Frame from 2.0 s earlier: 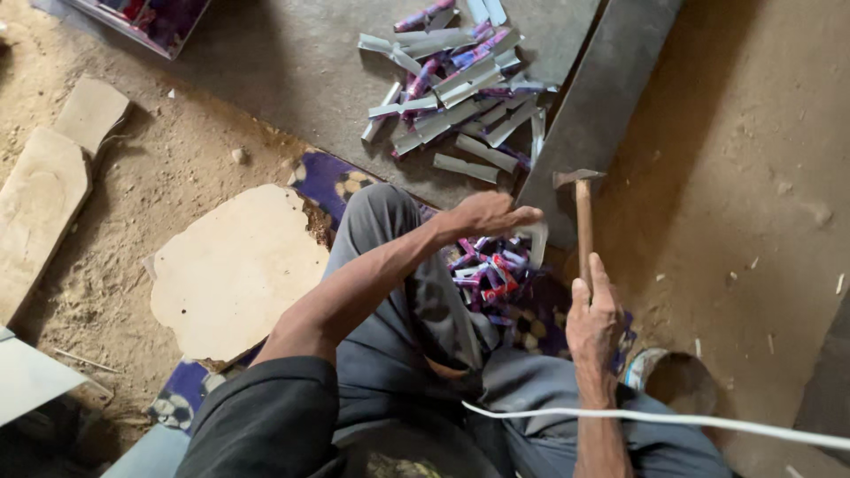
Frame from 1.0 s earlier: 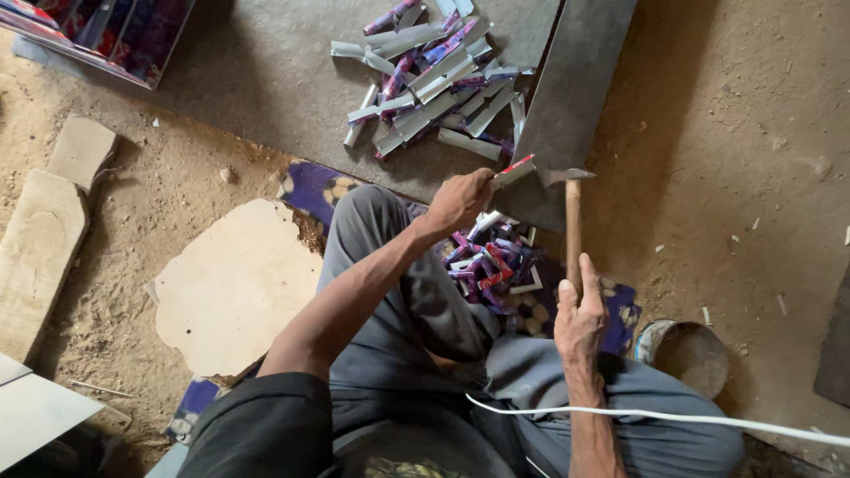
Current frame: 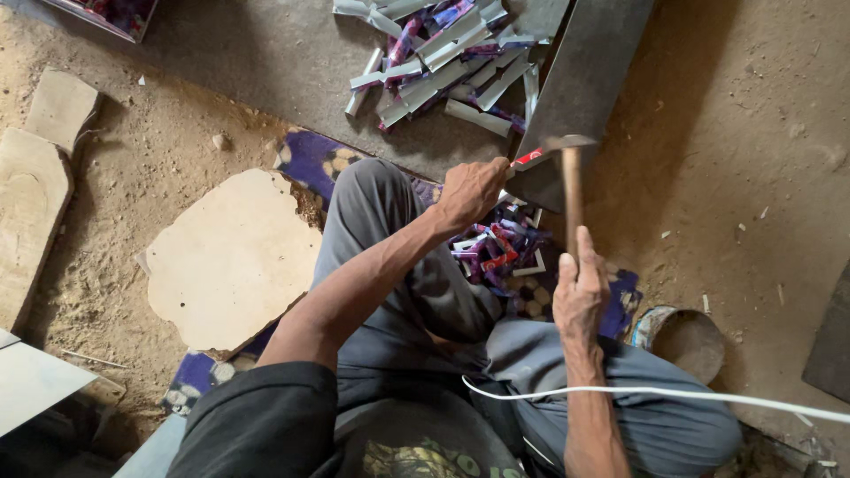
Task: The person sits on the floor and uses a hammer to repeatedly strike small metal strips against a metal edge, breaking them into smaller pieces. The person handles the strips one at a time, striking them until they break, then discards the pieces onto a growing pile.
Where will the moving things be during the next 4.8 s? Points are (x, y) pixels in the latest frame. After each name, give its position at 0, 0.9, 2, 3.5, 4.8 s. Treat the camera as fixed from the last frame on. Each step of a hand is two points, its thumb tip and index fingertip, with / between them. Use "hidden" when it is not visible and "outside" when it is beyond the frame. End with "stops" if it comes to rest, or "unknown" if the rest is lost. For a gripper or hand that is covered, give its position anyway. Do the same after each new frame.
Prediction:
wooden-handled hammer: (572, 189) (573, 196) (563, 195) (640, 198) (578, 200)
red and silver metal strip: (526, 159) (518, 141) (554, 263) (533, 159) (537, 158)
left hand: (505, 175)/(495, 176) (502, 161)/(497, 181) (537, 278)/(550, 235) (520, 171)/(520, 165) (529, 168)/(514, 172)
right hand: (567, 259)/(585, 230) (561, 259)/(577, 234) (539, 265)/(534, 242) (610, 278)/(642, 250) (579, 274)/(601, 241)

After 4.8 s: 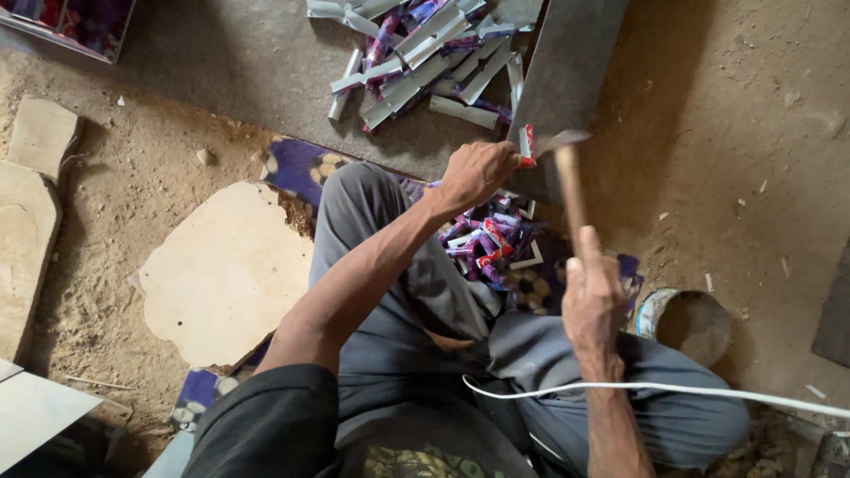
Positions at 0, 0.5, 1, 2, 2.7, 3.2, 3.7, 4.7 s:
wooden-handled hammer: (571, 189) (578, 204) (569, 211) (580, 178) (567, 185) stops
red and silver metal strip: (526, 149) (526, 157) (527, 150) (537, 202) (494, 255) stops
red and silver metal strip: (464, 112) (464, 112) (464, 112) (464, 112) (464, 129) (507, 155) (521, 155) (519, 150)
left hand: (520, 159)/(506, 163) (519, 173)/(514, 161) (521, 135)/(497, 157) (523, 174)/(507, 179) (443, 133)/(439, 130) (488, 168)/(485, 159) (499, 165)/(495, 165) (502, 161)/(494, 165)
right hand: (578, 263)/(598, 228) (566, 269)/(585, 239) (574, 283)/(592, 255) (579, 244)/(593, 214) (560, 255)/(577, 225) (559, 259)/(580, 230) (563, 264)/(582, 234) (568, 255)/(586, 222)

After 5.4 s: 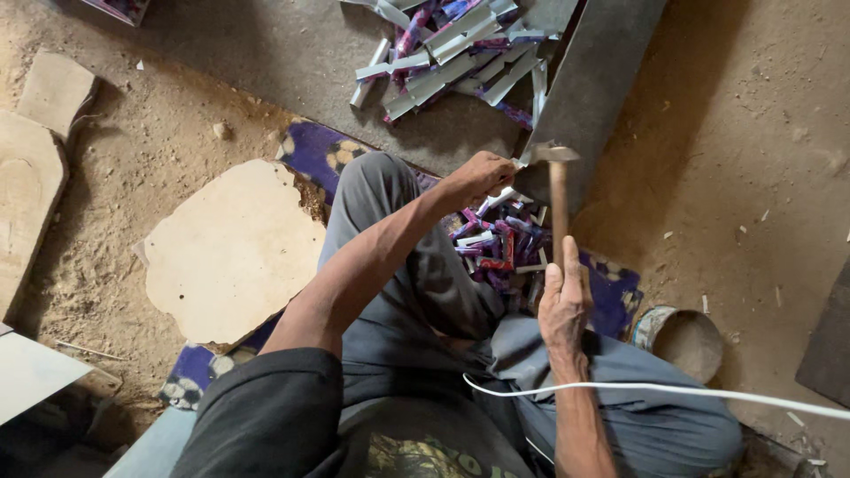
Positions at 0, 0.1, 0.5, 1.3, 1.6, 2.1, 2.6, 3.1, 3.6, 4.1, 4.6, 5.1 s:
wooden-handled hammer: (559, 202) (568, 200) (571, 191) (571, 191) (571, 191) (586, 193) (638, 186) (584, 207) (564, 196) (567, 188) (567, 188) (584, 191)
red and silver metal strip: (523, 161) (532, 153) (526, 210) (546, 246) (547, 210) (537, 144) (537, 148) (535, 151) (545, 163) (553, 230) (554, 224) (537, 155)
left hand: (512, 169)/(502, 187) (513, 161)/(504, 181) (491, 217)/(499, 205) (535, 266)/(548, 229) (539, 238)/(545, 240) (523, 145)/(526, 160) (526, 154)/(525, 159) (523, 165)/(523, 162) (516, 157)/(524, 169) (535, 226)/(534, 220) (532, 234)/(535, 224) (528, 168)/(521, 166)
right hand: (557, 268)/(573, 239) (560, 263)/(579, 234) (546, 252)/(579, 223) (539, 250)/(532, 232) (561, 217)/(569, 198) (563, 251)/(590, 223) (608, 259)/(640, 227) (570, 271)/(591, 243) (564, 223)/(584, 207) (568, 219)/(555, 205) (561, 218)/(554, 208) (560, 255)/(579, 235)

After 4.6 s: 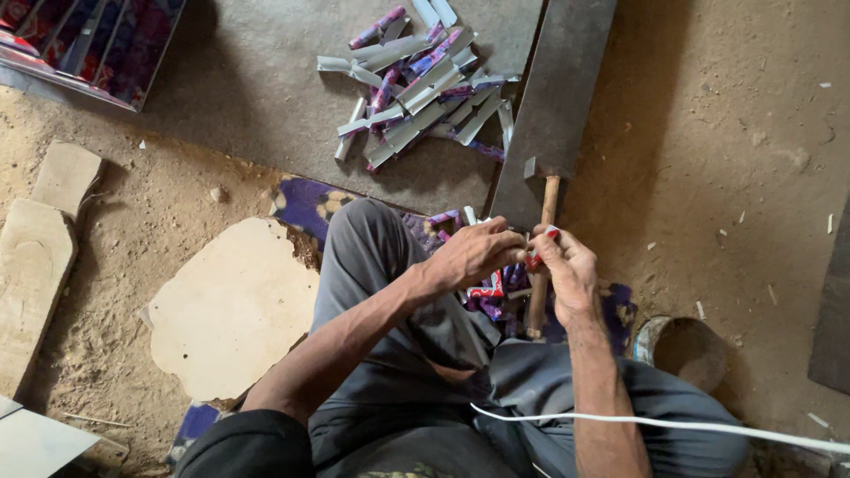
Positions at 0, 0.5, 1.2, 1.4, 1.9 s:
wooden-handled hammer: (549, 211) (565, 213) (559, 217) (575, 225) (580, 238)
red and silver metal strip: (539, 247) (516, 184) stops
left hand: (520, 259)/(522, 248) (510, 197)/(503, 195) (506, 198)/(502, 195) (504, 199)/(500, 195) (509, 172)/(496, 200)
right hand: (546, 241)/(539, 231) (552, 276)/(569, 255) (570, 290)/(584, 257) (572, 301)/(587, 269) (575, 308)/(591, 279)

